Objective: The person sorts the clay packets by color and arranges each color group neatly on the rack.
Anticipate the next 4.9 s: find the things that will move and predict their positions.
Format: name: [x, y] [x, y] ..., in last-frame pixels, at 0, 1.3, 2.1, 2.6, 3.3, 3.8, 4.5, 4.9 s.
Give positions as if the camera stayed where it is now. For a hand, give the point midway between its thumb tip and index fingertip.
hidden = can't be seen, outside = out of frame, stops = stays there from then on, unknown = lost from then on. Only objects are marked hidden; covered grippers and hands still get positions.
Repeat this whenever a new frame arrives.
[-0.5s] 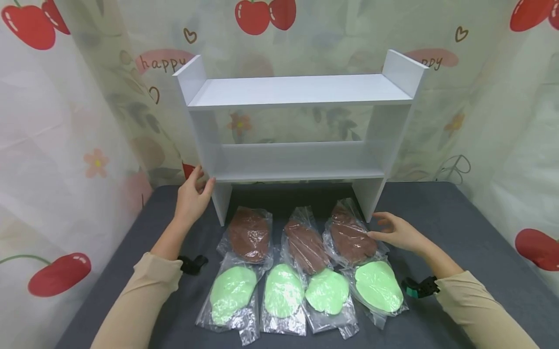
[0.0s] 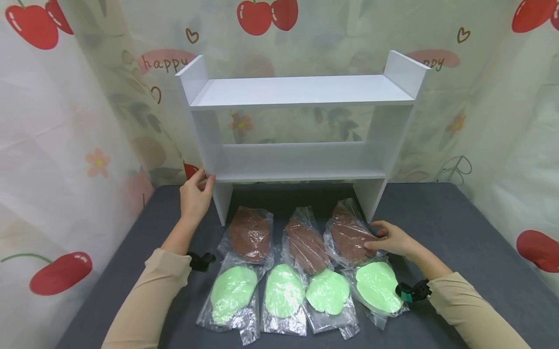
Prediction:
brown clay packet: [352, 238] [352, 232] [340, 232] [331, 233] [321, 226] [314, 207] [296, 156] [282, 122]
right hand: [364, 232] [365, 220] [356, 217] [348, 218] [341, 208] [340, 191] [325, 148] [309, 116]

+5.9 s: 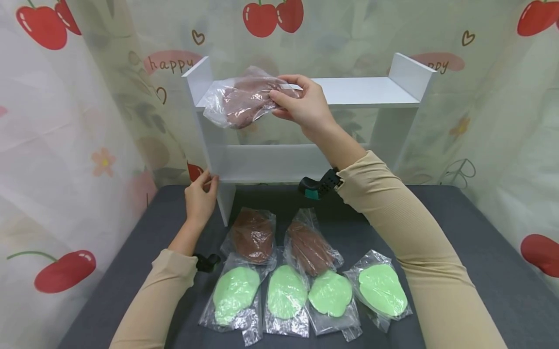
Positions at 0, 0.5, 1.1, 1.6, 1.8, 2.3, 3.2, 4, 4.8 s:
brown clay packet: [249, 100] [237, 96] [242, 89] [233, 89] [233, 90] [237, 94] stops
right hand: [273, 90] [263, 90] [274, 82] [264, 85] [258, 90] [280, 94] [313, 192] [325, 225] [319, 240]

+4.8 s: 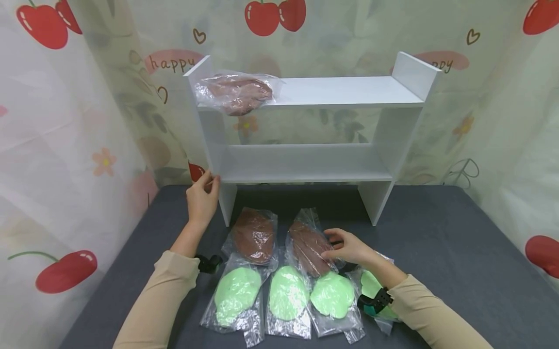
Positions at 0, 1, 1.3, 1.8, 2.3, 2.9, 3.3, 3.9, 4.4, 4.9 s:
brown clay packet: [311, 248] [310, 249] [310, 247] [311, 246] [312, 240] [312, 238] [314, 236] [322, 213] [330, 187] [334, 139]
right hand: [321, 240] [319, 240] [319, 239] [321, 238] [322, 231] [326, 228] [330, 225] [342, 207] [354, 184] [357, 136]

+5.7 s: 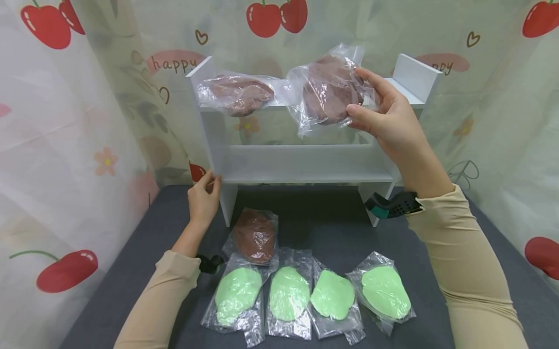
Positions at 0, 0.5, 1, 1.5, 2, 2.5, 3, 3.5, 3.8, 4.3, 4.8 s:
brown clay packet: [331, 90] [319, 89] [308, 90] [304, 90] [305, 92] stops
right hand: [347, 92] [331, 86] [320, 84] [314, 85] [318, 86] [338, 95] [341, 134] [309, 194] [292, 218] [280, 234] [274, 236]

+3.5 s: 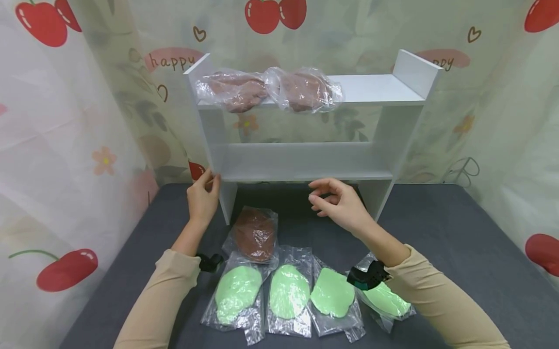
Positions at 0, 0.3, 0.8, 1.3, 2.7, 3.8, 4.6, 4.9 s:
brown clay packet: [255, 236] [255, 236] [255, 236] [255, 236] [255, 235] [269, 237] [282, 231] [292, 224]
right hand: [308, 192] [291, 216] [280, 233] [274, 234] [270, 231] [282, 233] [304, 230] [315, 224]

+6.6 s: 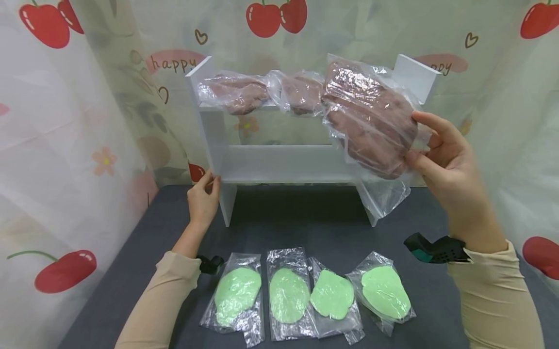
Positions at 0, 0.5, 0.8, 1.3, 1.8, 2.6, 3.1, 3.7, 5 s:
brown clay packet: [369, 119] [379, 89] [383, 87] [372, 90] stops
right hand: [405, 138] [407, 100] [404, 88] [390, 87] [391, 92] [378, 156] [366, 199] [364, 237] [367, 262]

